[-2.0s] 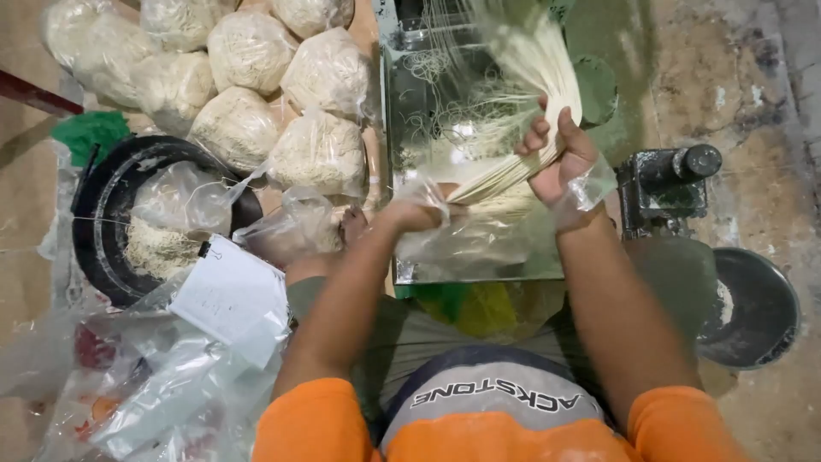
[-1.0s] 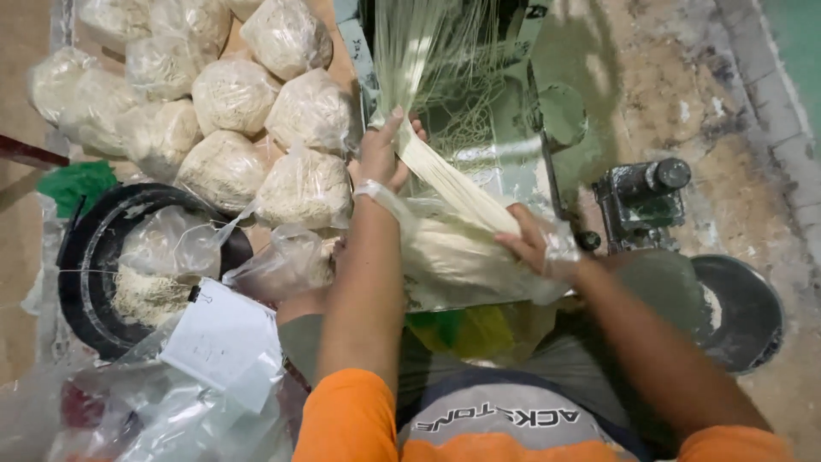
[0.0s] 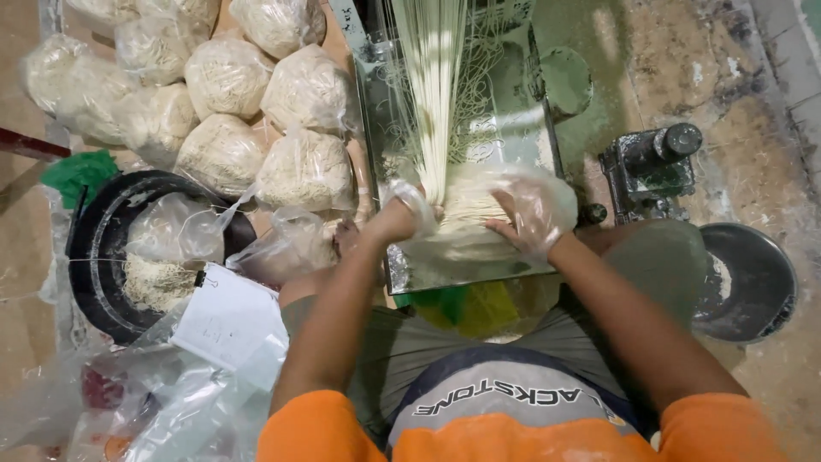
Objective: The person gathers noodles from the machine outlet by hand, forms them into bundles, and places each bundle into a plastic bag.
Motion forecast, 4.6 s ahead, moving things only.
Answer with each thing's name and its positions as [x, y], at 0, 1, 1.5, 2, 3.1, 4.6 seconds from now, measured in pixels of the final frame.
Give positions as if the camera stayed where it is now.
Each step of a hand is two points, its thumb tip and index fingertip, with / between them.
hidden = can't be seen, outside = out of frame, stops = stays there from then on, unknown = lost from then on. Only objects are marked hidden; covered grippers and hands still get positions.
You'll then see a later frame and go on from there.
bundle of long pale noodles: [443, 205] [477, 128] [507, 140] [448, 135] [441, 157] [436, 200]
clear plastic bag with handles: [477, 228] [485, 227] [468, 224] [452, 238] [476, 219] [472, 229]
left hand: [446, 228]/[433, 200] [529, 153]/[502, 145] [424, 219]/[418, 206] [444, 113]/[484, 123] [442, 106]/[437, 114] [436, 199]/[424, 183]
right hand: [489, 232]/[495, 199] [516, 133]/[499, 160] [528, 100]/[514, 106] [427, 171]/[437, 163] [527, 200]/[523, 182] [463, 244]/[466, 197]

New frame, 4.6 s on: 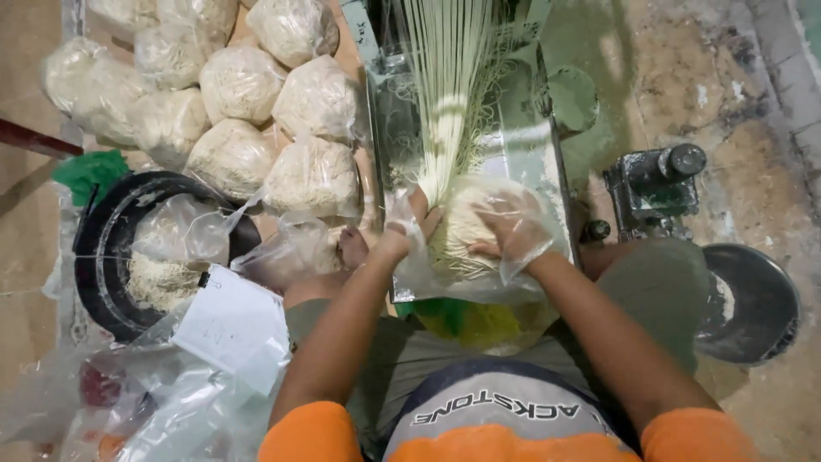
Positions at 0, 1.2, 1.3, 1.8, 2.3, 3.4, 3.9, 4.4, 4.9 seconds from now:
bundle of long pale noodles: [443, 212] [527, 154] [521, 163] [454, 145] [467, 142] [447, 202] [446, 209] [464, 136] [517, 165]
clear plastic bag with handles: [477, 241] [486, 242] [474, 244] [466, 244] [481, 221] [483, 241] [485, 236] [481, 234] [478, 238]
left hand: [443, 211]/[431, 195] [427, 250]/[437, 230] [416, 246]/[424, 225] [430, 101]/[486, 95] [429, 52]/[433, 63] [440, 215]/[433, 208] [452, 215]/[437, 210] [490, 142]/[486, 156] [437, 246]/[432, 247]
right hand: [468, 256]/[472, 210] [575, 97]/[538, 88] [541, 111]/[518, 105] [437, 181]/[448, 186] [547, 198]/[536, 210] [502, 226]/[497, 204] [477, 249]/[491, 214] [528, 148]/[494, 146] [556, 101]/[534, 109]

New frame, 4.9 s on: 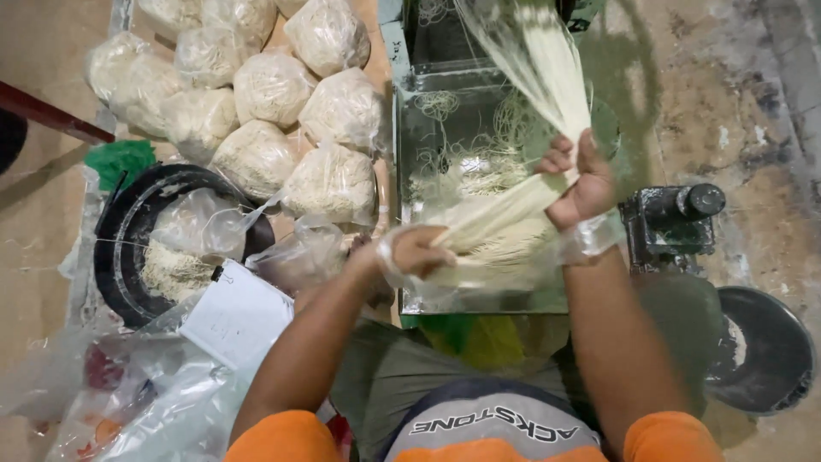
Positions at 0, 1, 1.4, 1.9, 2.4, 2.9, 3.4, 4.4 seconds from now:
bundle of long pale noodles: [545, 186] [504, 141] [465, 174] [468, 187] [474, 186] [472, 202] [468, 179] [486, 183]
clear plastic bag with handles: [500, 254] [503, 231] [494, 232] [499, 245] [499, 246] [496, 255] [492, 264] [480, 271]
left hand: [458, 258]/[453, 259] [470, 24]/[479, 36] [478, 136]/[471, 146] [463, 194]/[455, 183] [466, 203]/[459, 195] [467, 215]/[469, 210] [481, 183]/[486, 183] [468, 153]/[492, 202]
right hand: [589, 128]/[567, 134] [546, 230]/[545, 209] [560, 246]/[561, 232] [521, 217]/[509, 180] [535, 210]/[526, 189] [483, 266]/[491, 219] [545, 204]/[510, 168] [467, 189]/[475, 198]

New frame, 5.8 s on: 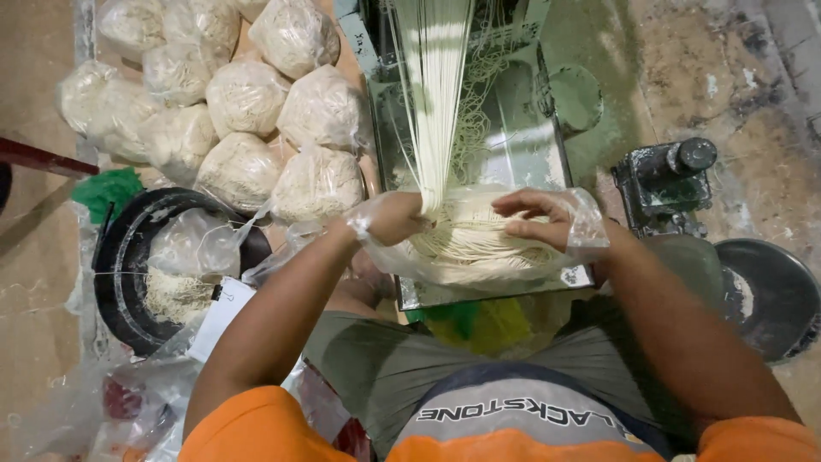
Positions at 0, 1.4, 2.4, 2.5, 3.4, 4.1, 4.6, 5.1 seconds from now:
bundle of long pale noodles: [439, 216] [502, 183] [457, 141] [464, 140] [432, 192] [444, 181] [429, 177] [439, 165]
clear plastic bag with handles: [477, 244] [471, 256] [469, 242] [467, 230] [469, 236] [469, 238] [464, 238] [479, 249]
left hand: [430, 230]/[423, 234] [476, 259]/[466, 272] [441, 47]/[458, 58] [442, 25]/[446, 34] [417, 202]/[407, 202] [457, 187]/[457, 166] [437, 183]/[434, 160] [461, 161]/[466, 176]
right hand: [507, 238]/[497, 210] [516, 121]/[479, 112] [458, 209]/[469, 222] [484, 218]/[494, 228] [507, 222]/[493, 200] [461, 261]/[466, 215] [455, 223]/[461, 190] [498, 240]/[475, 217]

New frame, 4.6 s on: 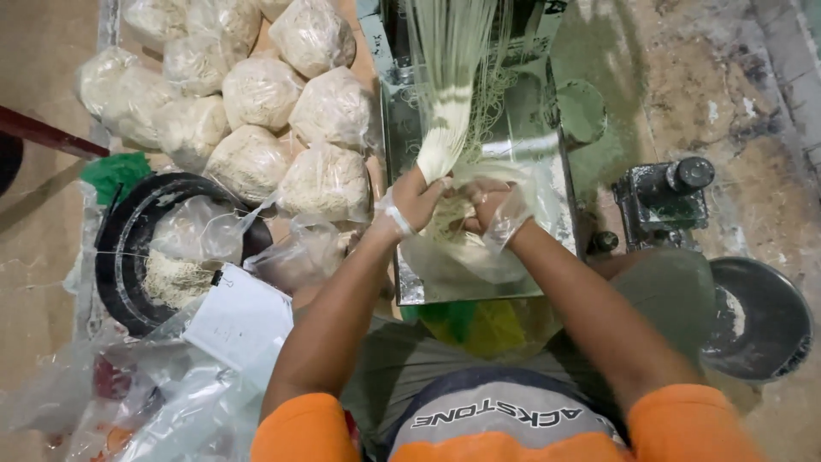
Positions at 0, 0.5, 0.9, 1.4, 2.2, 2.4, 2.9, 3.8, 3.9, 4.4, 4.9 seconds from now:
bundle of long pale noodles: [439, 173] [452, 157] [505, 170] [491, 193] [482, 146] [470, 168] [449, 198] [454, 194] [453, 200] [430, 197] [503, 156]
clear plastic bag with handles: [468, 237] [485, 243] [492, 260] [463, 241] [484, 231] [482, 240] [480, 234] [488, 242] [476, 243] [474, 244] [485, 252]
left hand: [447, 179]/[445, 158] [473, 155]/[477, 170] [538, 200]/[536, 221] [417, 254]/[417, 227] [439, 50]/[444, 60] [446, 93]/[447, 99] [443, 205]/[438, 189] [457, 206]/[460, 201] [460, 207]/[457, 198] [443, 202]/[435, 188] [532, 179]/[535, 191]
right hand: [460, 224]/[468, 193] [504, 235]/[483, 212] [529, 147]/[487, 160] [490, 152]/[492, 151] [538, 225]/[534, 220] [554, 236]/[552, 212] [528, 208]/[515, 193] [575, 228]/[485, 158] [475, 246]/[465, 191] [474, 246]/[479, 206] [555, 102]/[515, 195]

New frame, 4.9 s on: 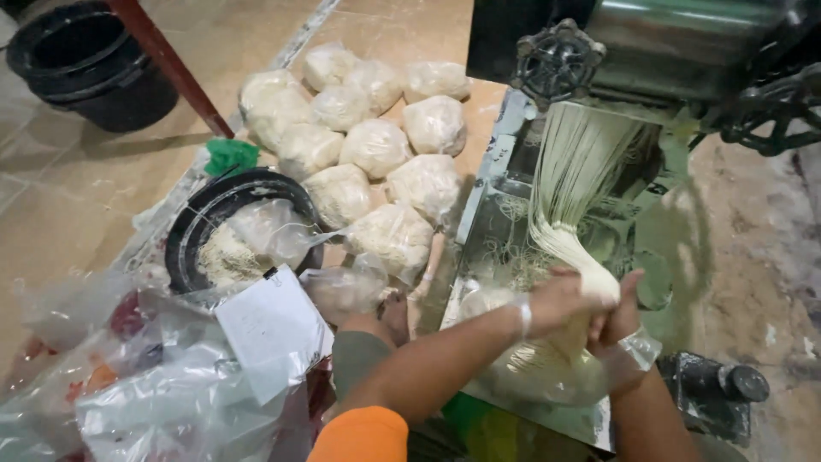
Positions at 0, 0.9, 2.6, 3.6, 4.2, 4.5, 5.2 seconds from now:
bundle of long pale noodles: [593, 280] [566, 264] [581, 265] [522, 288] [546, 279] [539, 267] [591, 347]
clear plastic bag with handles: [545, 353] [539, 344] [535, 349] [543, 345] [524, 355] [529, 349] [588, 375]
left hand: [610, 309]/[607, 321] [564, 222]/[602, 239] [587, 280]/[577, 289] [536, 282]/[529, 283] [525, 313]/[524, 302] [536, 316]/[525, 318] [596, 327]/[607, 304]
right hand: [657, 257]/[595, 315] [538, 284]/[542, 284] unknown

